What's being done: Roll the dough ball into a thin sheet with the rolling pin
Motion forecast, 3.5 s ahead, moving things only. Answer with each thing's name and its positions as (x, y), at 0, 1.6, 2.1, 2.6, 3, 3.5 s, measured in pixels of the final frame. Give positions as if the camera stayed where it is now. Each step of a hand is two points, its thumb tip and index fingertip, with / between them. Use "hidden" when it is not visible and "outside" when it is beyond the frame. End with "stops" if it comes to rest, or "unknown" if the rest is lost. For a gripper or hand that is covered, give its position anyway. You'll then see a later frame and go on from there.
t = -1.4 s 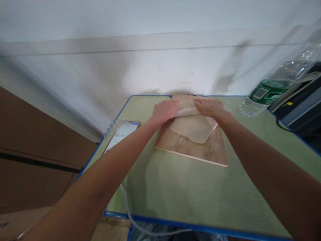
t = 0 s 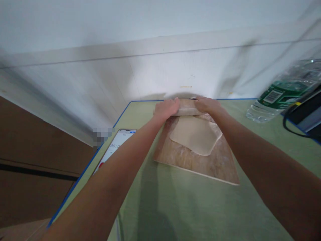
wooden rolling pin: (187, 112) (192, 120) (189, 114) (187, 110) stops
left hand: (177, 99)/(172, 106) (182, 118)/(173, 120) (181, 103)/(174, 108) (176, 93)/(173, 98) (175, 90)/(172, 94) (177, 98)/(171, 106)
right hand: (196, 102)/(194, 102) (206, 116)/(205, 117) unknown

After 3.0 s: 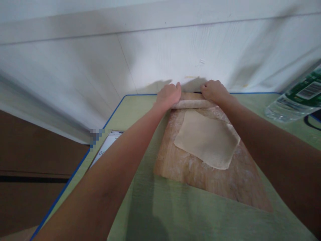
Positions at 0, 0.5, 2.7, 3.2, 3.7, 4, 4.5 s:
wooden rolling pin: (192, 104) (193, 107) (195, 107) (192, 104) (196, 110) (201, 120) (201, 126)
left hand: (179, 81)/(174, 86) (182, 91)/(174, 101) (186, 87)/(178, 93) (182, 81)/(175, 83) (189, 99)/(176, 108) (191, 121)/(175, 123) (189, 121)/(178, 120)
right hand: (202, 86)/(202, 90) (203, 94)/(202, 95) (205, 91)/(208, 96) (205, 85)/(207, 90) (208, 100)/(206, 105) (218, 121)/(214, 121) (219, 121)/(214, 119)

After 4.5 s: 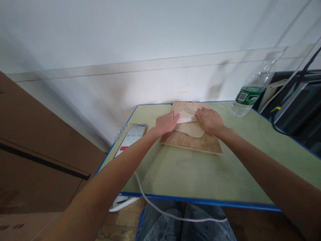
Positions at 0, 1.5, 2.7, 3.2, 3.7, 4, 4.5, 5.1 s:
wooden rolling pin: (187, 118) (183, 110) (188, 119) (189, 122) (189, 124) (187, 124) (183, 124) (180, 125)
left hand: (179, 114)/(174, 116) (175, 95)/(172, 102) unknown
right hand: (196, 114)/(196, 115) (185, 98)/(188, 101) (193, 128)/(194, 119) (187, 130)/(190, 123) (181, 133)/(188, 122) (179, 135)/(185, 121) (176, 139)/(185, 122) (170, 140)/(177, 124)

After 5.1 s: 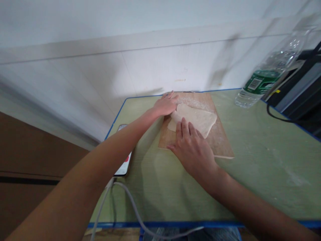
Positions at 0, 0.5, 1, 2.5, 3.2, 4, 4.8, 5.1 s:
wooden rolling pin: (180, 122) (177, 126) (178, 129) (188, 117) (192, 123) (197, 132) (194, 127) (191, 124)
left hand: (174, 105)/(177, 105) (168, 105)/(173, 102) (162, 108)/(165, 105) (183, 121)/(178, 114) (182, 123)/(177, 116) (197, 151)/(183, 129) (188, 130)/(184, 121) (182, 122)/(181, 118)
right hand: (170, 144)/(177, 123) (163, 146)/(171, 124) (167, 145)/(162, 131) (199, 106)/(195, 102) (203, 109)/(197, 103) (220, 125)/(211, 115) (210, 115)/(206, 106) (199, 111)/(197, 103)

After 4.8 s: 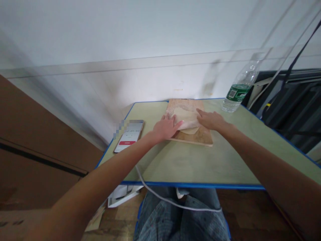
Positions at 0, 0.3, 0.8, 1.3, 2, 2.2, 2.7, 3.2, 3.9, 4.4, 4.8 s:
wooden rolling pin: (186, 125) (185, 123) (182, 122) (183, 124) (185, 126) (184, 124) (183, 126) (186, 131) (190, 133) (184, 126) (182, 123)
left hand: (180, 125)/(178, 119) (177, 120)/(177, 118) (174, 112)/(173, 115) unknown
right hand: (198, 115)/(197, 109) (191, 113)/(191, 107) (186, 110)/(188, 104) (188, 112)/(189, 106) (192, 117)/(191, 110) (189, 112)/(189, 106) (190, 113)/(190, 107) (197, 120)/(193, 114) (202, 126)/(197, 118) (189, 111)/(188, 107) (189, 106)/(188, 107)

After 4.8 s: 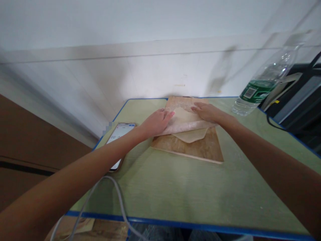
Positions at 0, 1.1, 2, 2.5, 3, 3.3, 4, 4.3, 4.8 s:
wooden rolling pin: (183, 127) (188, 132) (192, 140) (190, 132) (185, 128) (185, 128) (188, 133) (190, 139) (192, 142)
left hand: (173, 113)/(171, 118) (181, 131)/(174, 121) (186, 148)/(180, 130) (182, 128)/(175, 123) unknown
right hand: (192, 107)/(191, 108) (194, 118)/(192, 112) (208, 128)/(202, 120) (196, 119)/(195, 111) (194, 109)/(191, 110) (193, 110)/(190, 108) (196, 120)/(195, 112) (204, 126)/(199, 119) (208, 133)/(202, 123)

